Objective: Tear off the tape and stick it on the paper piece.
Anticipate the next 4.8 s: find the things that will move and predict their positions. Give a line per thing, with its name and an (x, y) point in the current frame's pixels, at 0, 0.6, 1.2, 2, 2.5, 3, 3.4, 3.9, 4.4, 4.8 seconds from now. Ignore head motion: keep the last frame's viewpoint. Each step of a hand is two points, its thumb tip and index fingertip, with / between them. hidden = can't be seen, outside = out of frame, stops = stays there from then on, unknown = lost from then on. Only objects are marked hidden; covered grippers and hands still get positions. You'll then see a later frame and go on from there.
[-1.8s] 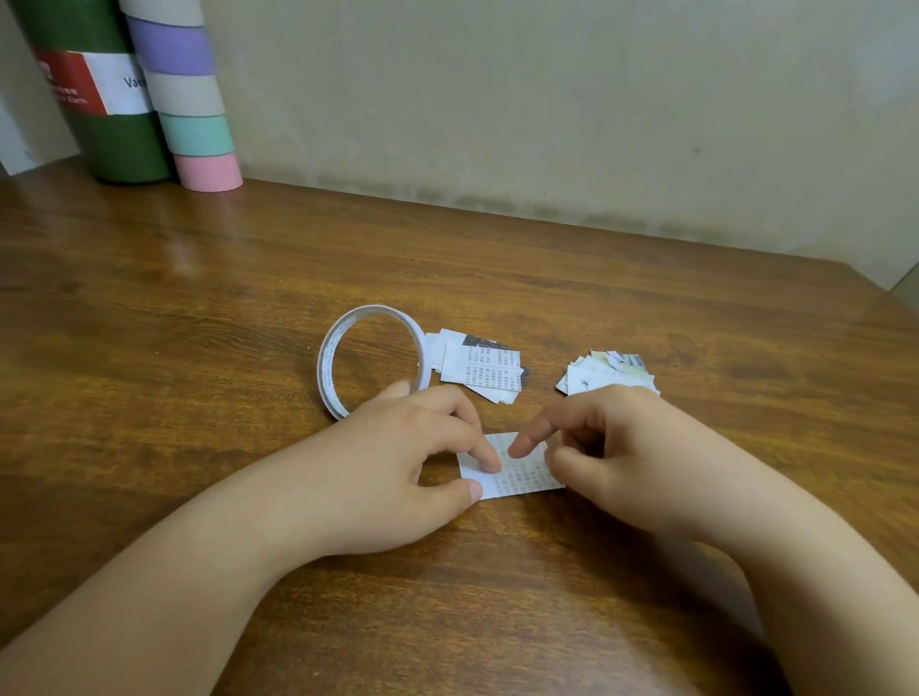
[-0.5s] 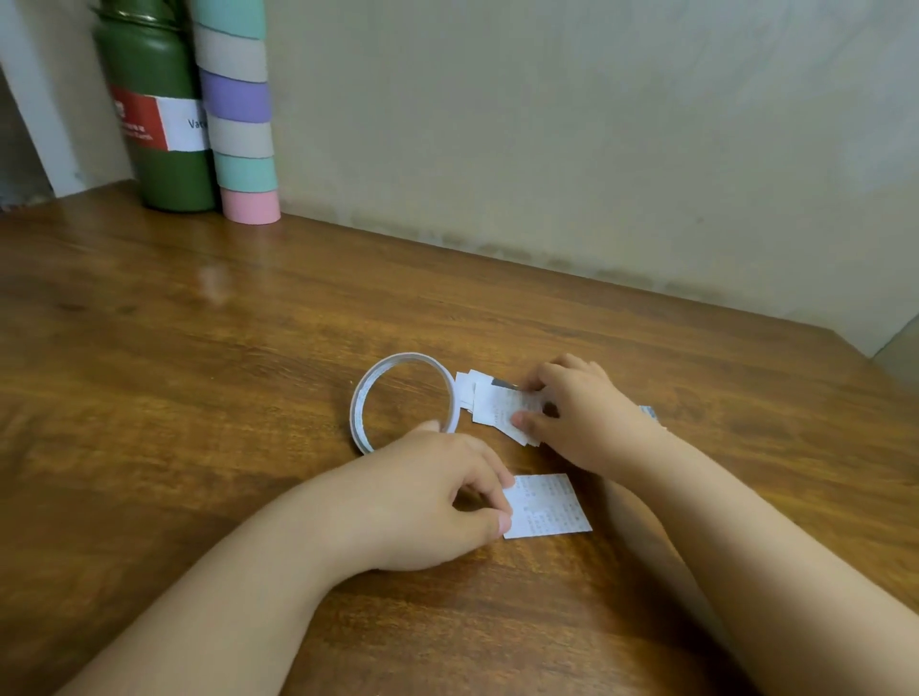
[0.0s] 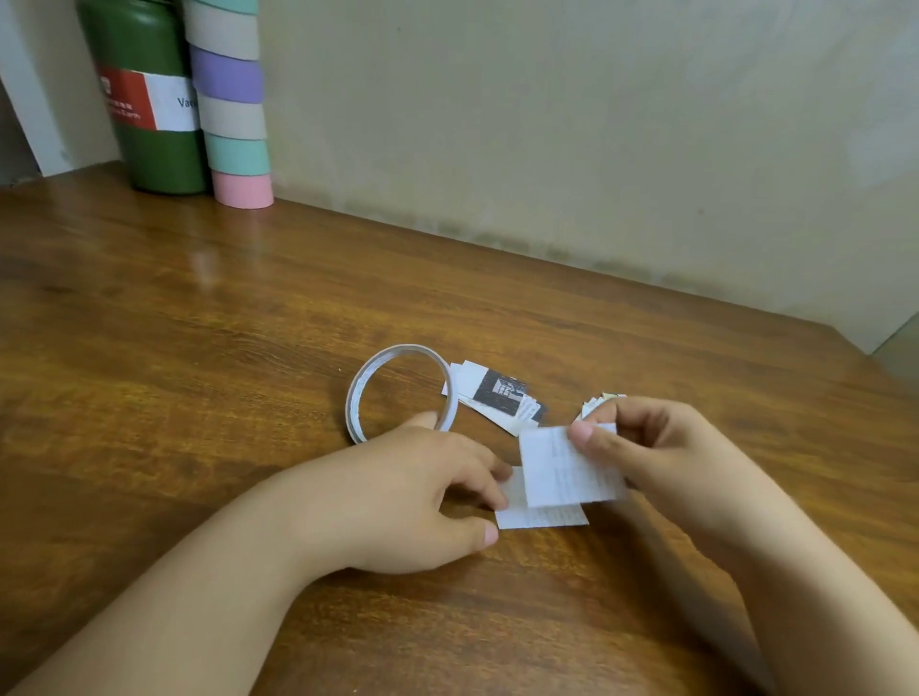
white tape roll: (402, 402) (399, 406) (397, 408) (393, 404) (395, 405) (397, 405) (397, 405) (396, 405) (390, 385) (404, 374)
white printed paper piece: (572, 464) (541, 490) (540, 490) (544, 491) (547, 493) (548, 495) (548, 496) (543, 495) (562, 432) (553, 427)
left hand: (511, 517)/(530, 490) (507, 506)/(519, 492) (505, 498)/(514, 491) (502, 499)/(527, 488) (504, 499)/(527, 491) (502, 504)/(527, 494) (504, 501)/(530, 495) (504, 501)/(529, 491) (507, 437)/(499, 429) (510, 400)/(500, 430)
right hand: (560, 425)/(573, 454) (533, 442)/(550, 471) (528, 444)/(549, 474) (535, 444)/(556, 466) (546, 456)/(567, 474) (545, 461)/(571, 478) (547, 464)/(571, 476) (520, 475)/(552, 470) (573, 412)/(586, 428) (581, 411)/(582, 423)

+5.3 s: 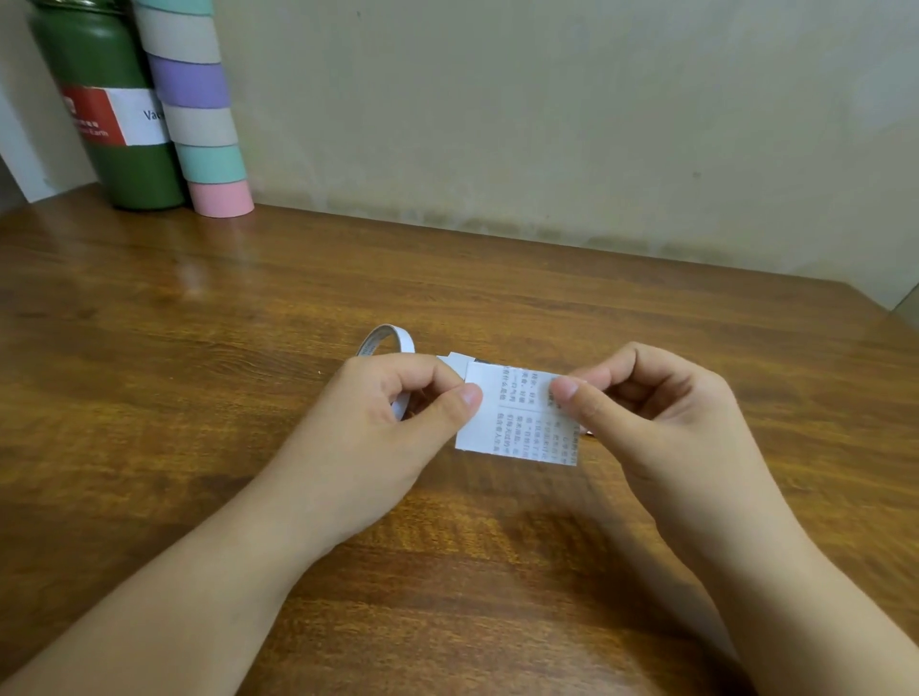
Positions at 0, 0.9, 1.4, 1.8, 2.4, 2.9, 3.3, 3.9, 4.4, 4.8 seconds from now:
white tape roll: (383, 370) (387, 367) (384, 365) (390, 370) (372, 400) (372, 403) (372, 404) (373, 404) (372, 403) (389, 390)
white printed paper piece: (520, 413) (527, 406) (507, 381) (514, 396) (509, 502) (507, 508) (507, 506) (507, 505) (516, 497) (619, 401)
left hand: (479, 385)/(474, 426) (490, 376)/(473, 416) (484, 382)/(460, 409) (479, 377)/(452, 419) (494, 472)/(466, 488) (493, 476)/(465, 483) (492, 476)/(461, 486) (493, 476)/(465, 483) (485, 464)/(473, 474) (460, 414)/(493, 438)
right hand: (550, 383)/(569, 408) (564, 368)/(606, 350) (591, 341)/(558, 410) (546, 374)/(558, 426) (515, 454)/(561, 486) (500, 471)/(549, 475) (483, 482)/(540, 476) (490, 466)/(538, 471) (516, 450)/(536, 462) (636, 376)/(650, 395)

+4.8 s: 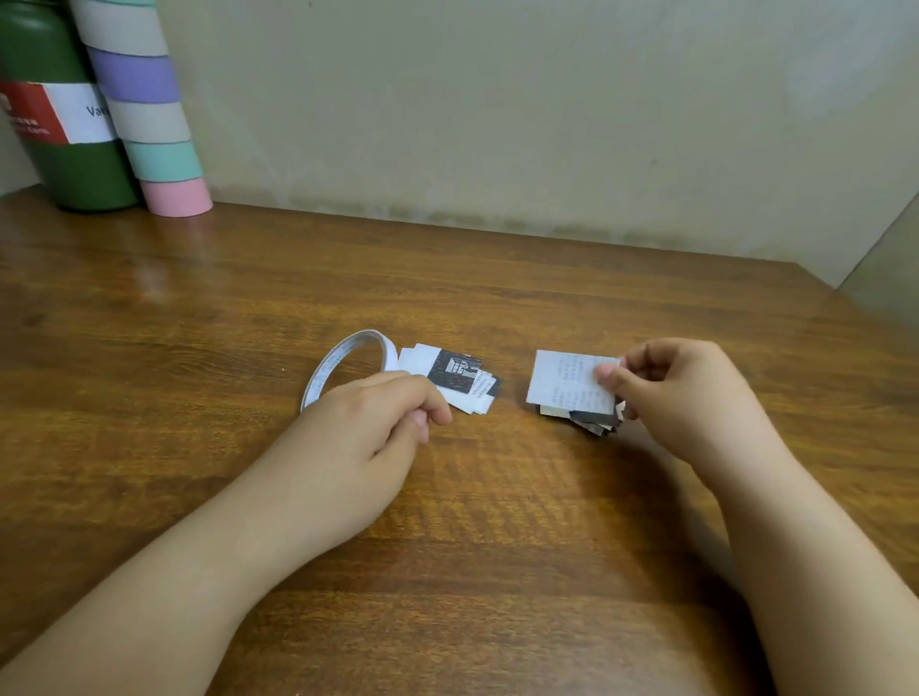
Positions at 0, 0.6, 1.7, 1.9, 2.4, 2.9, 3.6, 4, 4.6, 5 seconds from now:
white tape roll: (349, 382) hidden (453, 362) (456, 363) (433, 373) (432, 374) (427, 376) (424, 378) (424, 392) (410, 392)
left hand: (421, 402)/(454, 424) (429, 424)/(483, 428) (439, 389)/(469, 380) (446, 397)/(471, 393) (468, 401)/(486, 383) (446, 384)/(459, 404) (451, 386)/(455, 404) (445, 392)/(454, 411) (442, 394)/(446, 430) (441, 383)/(450, 431)
right hand: (593, 358)/(607, 375) (472, 413)/(421, 371) (515, 356)/(499, 310) (489, 367)/(483, 323) (464, 390)/(469, 360) (460, 381)/(457, 309) (451, 395)/(453, 366) (454, 388)/(448, 346) (450, 397)/(454, 396) (450, 388)/(447, 396)

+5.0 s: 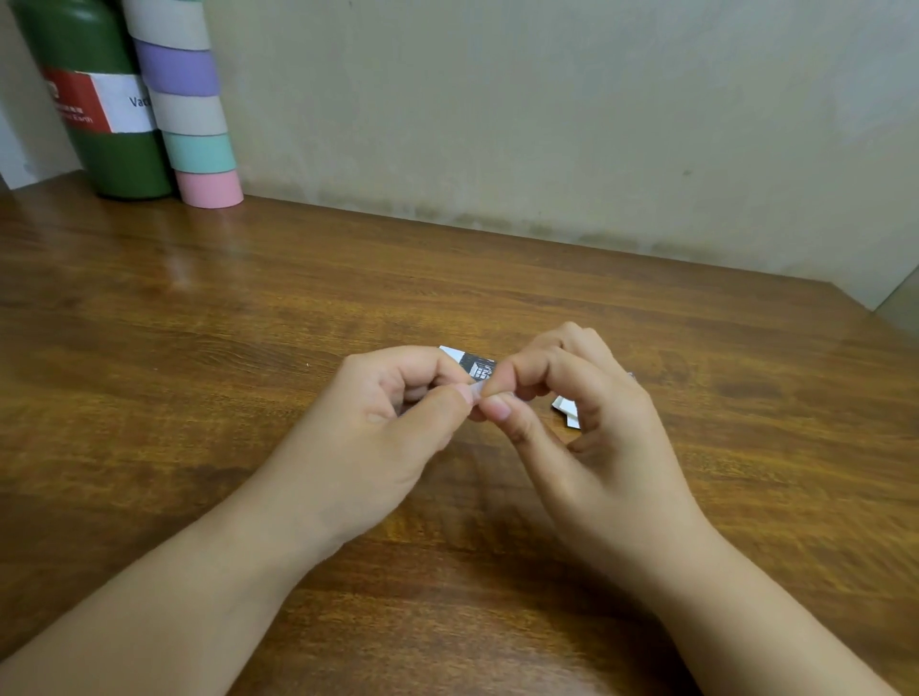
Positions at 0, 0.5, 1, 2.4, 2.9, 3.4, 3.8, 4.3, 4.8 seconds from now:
white tape roll: (442, 396) (404, 345) (398, 382) (410, 448) (409, 445) (409, 442) (409, 440) (404, 433) (411, 380)
small piece of tape: (477, 390) (522, 351) (521, 351) (476, 331) (458, 348) (454, 344) (453, 338) (495, 335) (522, 364)
left hand: (473, 389)/(481, 439) (415, 336)/(457, 304) (377, 327)/(422, 283) (443, 397)/(505, 355) (453, 389)/(489, 384) (445, 384)/(478, 385) (440, 380)/(474, 381) (469, 410)/(510, 347) (509, 458)/(564, 361)
right hand: (482, 394)/(480, 403) (530, 362)/(504, 363) (539, 363)/(504, 361) (534, 410)/(471, 321) (537, 398)/(462, 335) (535, 399)/(469, 331) (534, 401)/(470, 335) (539, 367)/(531, 362) (526, 374)/(528, 372)

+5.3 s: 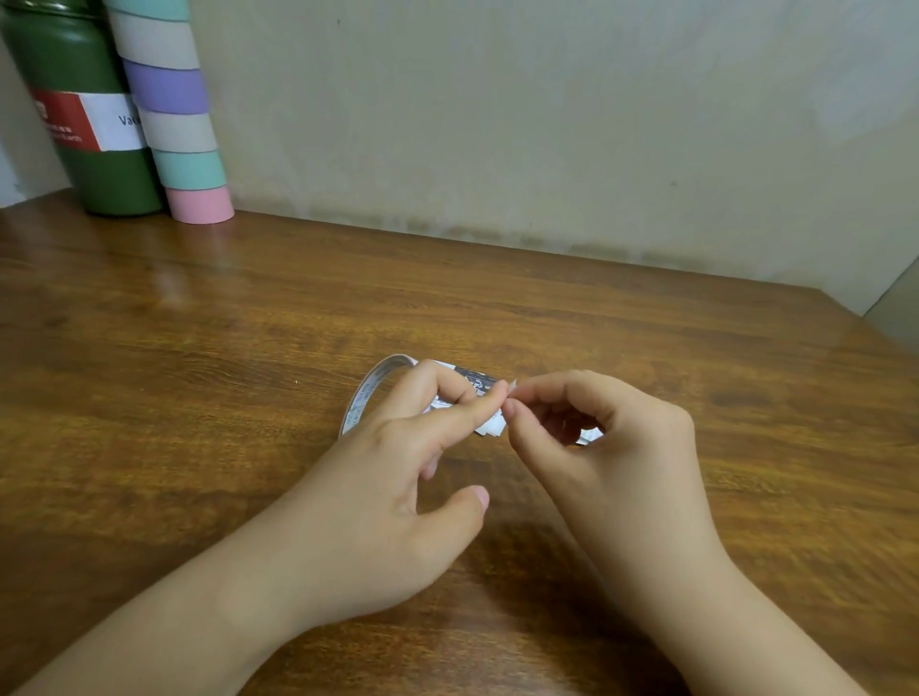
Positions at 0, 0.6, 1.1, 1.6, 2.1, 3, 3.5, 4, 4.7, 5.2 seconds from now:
white tape roll: (382, 400) (402, 439) (401, 443) (403, 440) (408, 434) (412, 323) (409, 332) (407, 341) stops
small piece of tape: (511, 389) (509, 393) (507, 394) (506, 393) (506, 391) (498, 277) (484, 312) (484, 315) (494, 310) (489, 307)
left hand: (501, 498)/(545, 379) (480, 477)/(542, 396) (482, 477)/(542, 394) (475, 471)/(539, 396) (472, 467)/(535, 396) (467, 318)/(524, 281) (466, 304)/(496, 316) (471, 304)/(500, 305) (469, 314)/(513, 314) (460, 312)/(498, 322)
right hand: (506, 409)/(501, 404) (497, 415)/(498, 426) (495, 414)/(498, 423) (498, 410)/(499, 417) (499, 407)/(498, 413) (494, 278)/(497, 294) (490, 326)/(492, 328) (489, 328)/(487, 328) (485, 318)/(485, 330) (484, 318)/(481, 330)

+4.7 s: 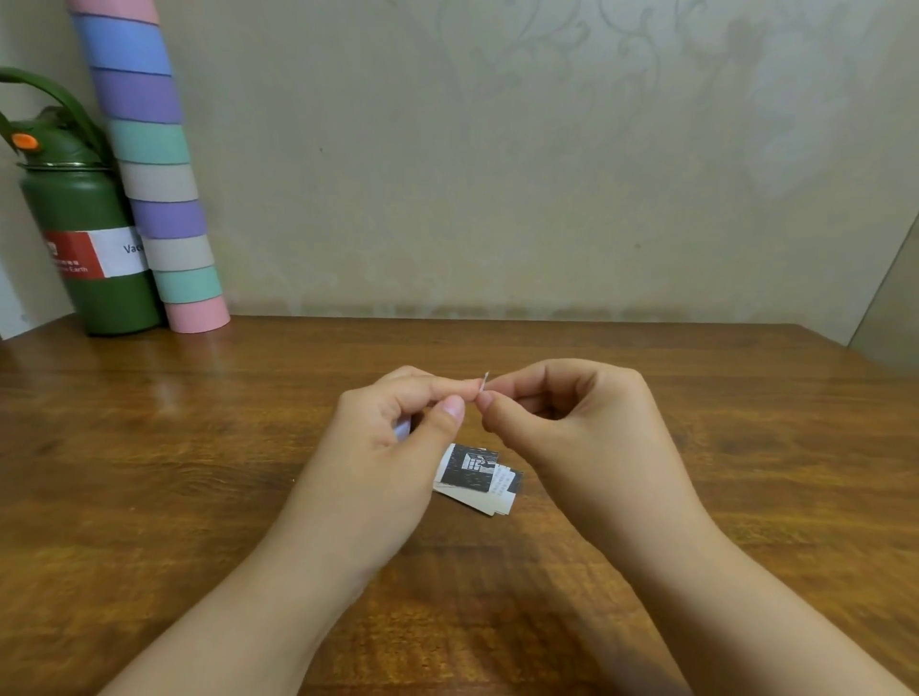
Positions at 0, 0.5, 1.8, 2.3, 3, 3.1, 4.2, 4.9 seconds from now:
white tape roll: (402, 426) (398, 424) (400, 423) (366, 410) (373, 413) (377, 414) hidden hidden
small piece of tape: (482, 385) (478, 383) (479, 388) (440, 379) (440, 385) (444, 388) (442, 400) (456, 422)
black and white paper piece: (462, 466) (462, 466) (462, 466) (462, 466) (462, 466) (462, 466) (473, 561) (477, 563)
left hand: (459, 391)/(501, 387) (450, 391)/(488, 396) (452, 393)/(487, 388) (415, 375)/(453, 374) (390, 400)/(446, 386) (389, 403)/(449, 389) (415, 411)/(453, 398) (436, 447)/(464, 433)
right hand: (475, 393)/(476, 405) (474, 394)/(473, 406) (479, 394)/(478, 406) (533, 390)/(537, 420) (612, 423)/(590, 428) (561, 410)/(543, 407) (480, 537)/(505, 532) (450, 425)/(441, 419)

